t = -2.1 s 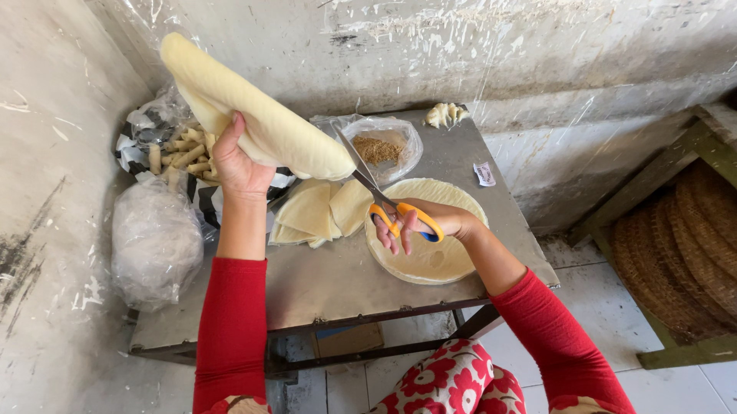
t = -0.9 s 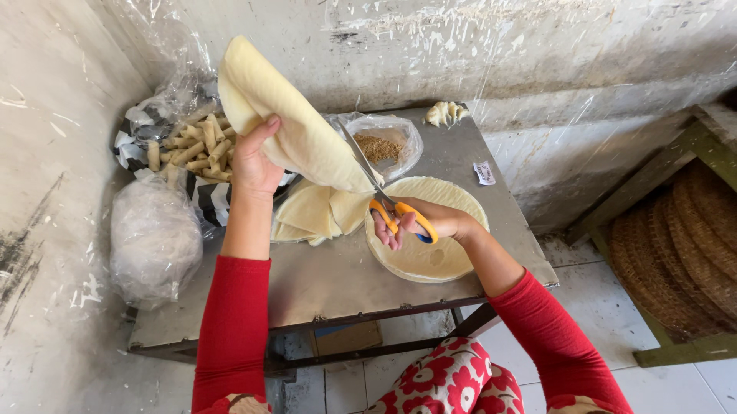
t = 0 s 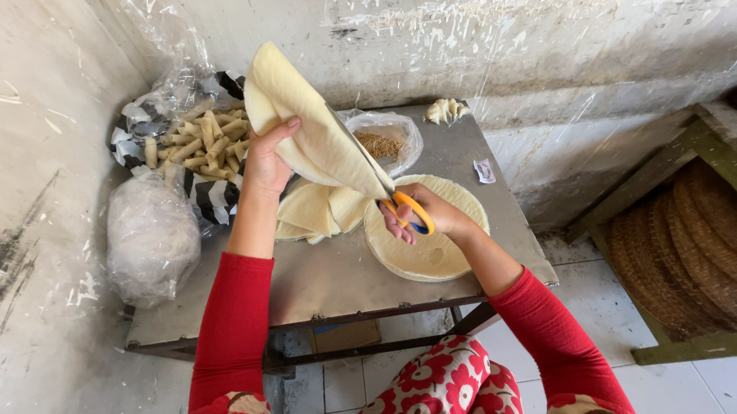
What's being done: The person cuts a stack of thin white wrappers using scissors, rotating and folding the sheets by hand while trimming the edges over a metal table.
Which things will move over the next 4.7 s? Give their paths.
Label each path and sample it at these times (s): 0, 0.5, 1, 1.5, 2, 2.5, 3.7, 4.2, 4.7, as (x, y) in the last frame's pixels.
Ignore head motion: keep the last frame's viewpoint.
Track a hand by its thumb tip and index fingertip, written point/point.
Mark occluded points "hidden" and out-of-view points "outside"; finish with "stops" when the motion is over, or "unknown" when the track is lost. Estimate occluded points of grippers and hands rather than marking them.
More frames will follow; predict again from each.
orange-handled scissors: (389, 193) (395, 187) (401, 183) (408, 173) (403, 178) (408, 168) (461, 121) (450, 123) (447, 125)
large folded stack of wrappers: (311, 131) (336, 137) (350, 144) (366, 151) (364, 159) (369, 163) (405, 233) stops
left hand: (294, 124)/(287, 95) (322, 136)/(316, 117) (335, 142)/(325, 130) (353, 149)/(356, 144) (356, 151)/(357, 151) (363, 155)/(365, 149) (398, 213)/(394, 180) (402, 205)/(392, 175) (407, 214)/(389, 194)
right hand: (391, 207)/(394, 225) (406, 206)/(390, 222) (423, 201)/(387, 216) (420, 186)/(394, 208) (427, 202)/(398, 213) (421, 193)/(402, 198) (445, 131)/(447, 144) (435, 138)/(441, 147) (430, 141)/(440, 149)

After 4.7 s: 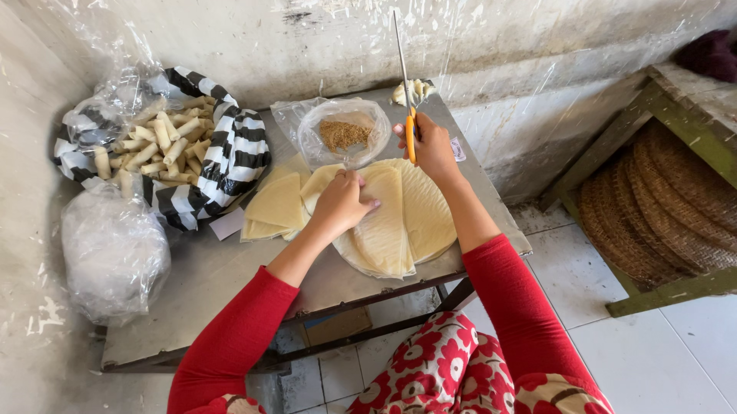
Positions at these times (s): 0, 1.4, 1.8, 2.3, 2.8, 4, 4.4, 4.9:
orange-handled scissors: (410, 109) (403, 117) (400, 120) (398, 120) (391, 124) (346, 178) (346, 185) (347, 188)
large folded stack of wrappers: (380, 224) (361, 244) stops
small folded bunch of wrappers: hidden (381, 242) (384, 250) (384, 249) (386, 245) (258, 133) (276, 144) (266, 148)
left hand: (378, 204)/(359, 185) (366, 244)/(375, 236) (363, 256)/(375, 252) (382, 252)/(384, 225) (381, 246)/(369, 218) (233, 117)/(238, 110) (265, 130)/(261, 117) (258, 140)/(248, 132)
right hand: (394, 127)/(405, 134) (389, 134)/(403, 140) (386, 137)/(402, 141) (384, 138)/(400, 141) (379, 144)/(389, 145) (382, 188)/(350, 224) (379, 194)/(355, 229) (370, 197)/(375, 221)

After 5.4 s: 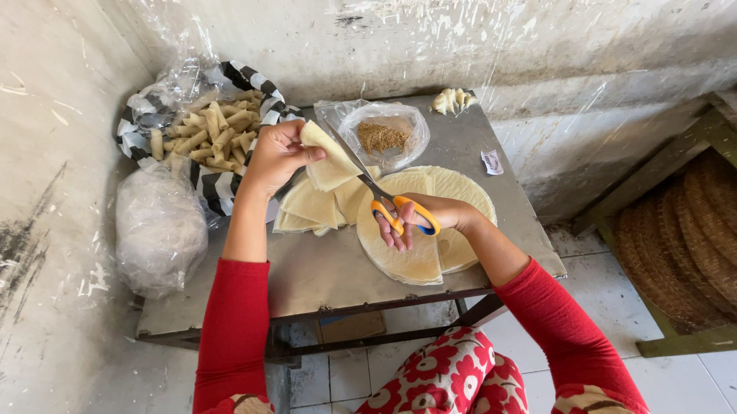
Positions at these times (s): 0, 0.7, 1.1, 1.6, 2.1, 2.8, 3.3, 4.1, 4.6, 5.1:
orange-handled scissors: (378, 192) (379, 190) (384, 180) (382, 182) (383, 181) (381, 182) (375, 187) (377, 190) (377, 193) (411, 156)
small folded bunch of wrappers: (328, 159) (337, 168) (338, 157) (346, 156) (346, 157) (346, 158) (350, 164) (341, 156) (325, 149) (314, 201)
left hand: (324, 154)/(322, 141) (339, 160)/(336, 148) (342, 146)/(321, 118) (343, 151)/(327, 118) (343, 151)/(323, 116) (344, 155)/(340, 136) (348, 164)/(343, 143) (328, 144)/(324, 122) (308, 131)/(303, 121) (330, 184)/(335, 179)
right hand: (410, 208)/(392, 235) (399, 203)/(394, 225) (396, 204)/(401, 215) (385, 219)/(393, 200) (384, 216)/(395, 195) (383, 222)/(395, 196) (378, 226)/(397, 196) (381, 212)/(390, 211) (386, 215)/(390, 212) (403, 185)/(399, 174)

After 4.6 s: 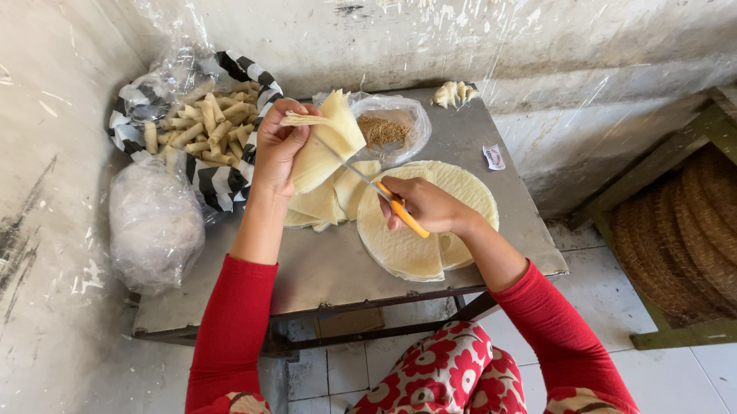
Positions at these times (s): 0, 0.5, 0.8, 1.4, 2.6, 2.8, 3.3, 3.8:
orange-handled scissors: (378, 189) (413, 152) (410, 150) (409, 151) (446, 127) stops
large folded stack of wrappers: (401, 239) (401, 239) (401, 239) (401, 239) (411, 210) (409, 209) (411, 201) (408, 207)
small folded bunch of wrappers: (326, 144) (313, 196) stops
left hand: (307, 124)/(302, 114) (329, 179)/(334, 173) (318, 179)/(320, 174) (318, 186)/(321, 165) (423, 273)/(423, 262) (421, 264)/(430, 250) (418, 252)/(423, 246) (424, 277)/(419, 264)
right hand: (386, 211)/(391, 208) (405, 181)/(400, 169) (402, 183)/(400, 170) (393, 182)/(403, 167) (424, 153)/(429, 143) (426, 150)/(430, 142) (425, 153)/(432, 140) (419, 155)/(429, 145)

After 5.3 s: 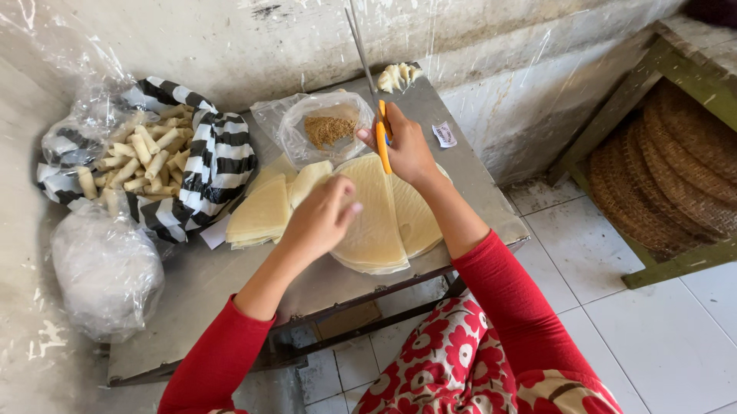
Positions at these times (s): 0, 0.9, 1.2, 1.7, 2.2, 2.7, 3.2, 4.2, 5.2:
orange-handled scissors: (378, 112) (367, 131) (364, 131) (366, 138) (368, 139) (364, 139) (362, 137) (363, 137) (383, 107)
large folded stack of wrappers: (371, 221) (371, 221) (371, 221) (357, 204) (358, 203) (355, 211) (351, 205) (341, 194) (343, 188)
left hand: (361, 210)/(350, 196) (329, 201)/(331, 164) (330, 205)/(345, 179) (389, 284)/(388, 250) (382, 252)/(376, 242) (393, 277)/(380, 242) (360, 237)/(353, 235) (322, 206)/(302, 193) (330, 206)/(330, 185)
right hand: (357, 131)/(383, 128) (370, 147)/(389, 144) (369, 150)/(381, 136) (371, 153)/(389, 149) (370, 152)/(390, 150) (368, 150)/(387, 150) (368, 149)/(384, 147) (368, 150)/(381, 144) (371, 145)/(373, 133)

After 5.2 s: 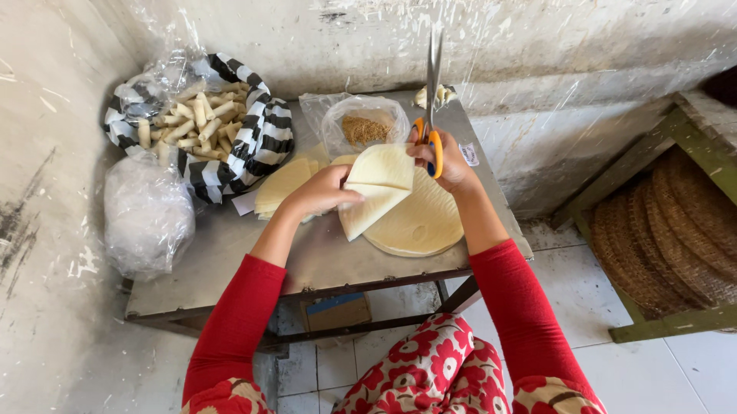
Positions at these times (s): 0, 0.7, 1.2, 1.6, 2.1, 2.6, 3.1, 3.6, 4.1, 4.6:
orange-handled scissors: (428, 118) (430, 120) (396, 140) (385, 158) (379, 190) (379, 190) (374, 190) stops
large folded stack of wrappers: (375, 186) (364, 176) (290, 137) (315, 151) (284, 147) (300, 155) (301, 158) (296, 159) (305, 162) (313, 179)
left hand: (362, 200)/(364, 182) (344, 179)/(354, 156) (275, 137)/(277, 126) (306, 159)/(307, 138) (266, 162)/(267, 130) (281, 166)/(288, 138) (283, 166)/(289, 136) (285, 165)/(293, 129) (292, 168)/(295, 124) (304, 178)/(310, 133)
right hand: (411, 151)/(414, 141) (410, 148)/(414, 137) (407, 156)/(384, 174) (401, 165)/(384, 194) (391, 212)/(384, 219) (385, 214)/(396, 213) (382, 206)/(389, 209) (376, 208)/(384, 204) (373, 208)/(387, 212) (372, 210)/(390, 205)

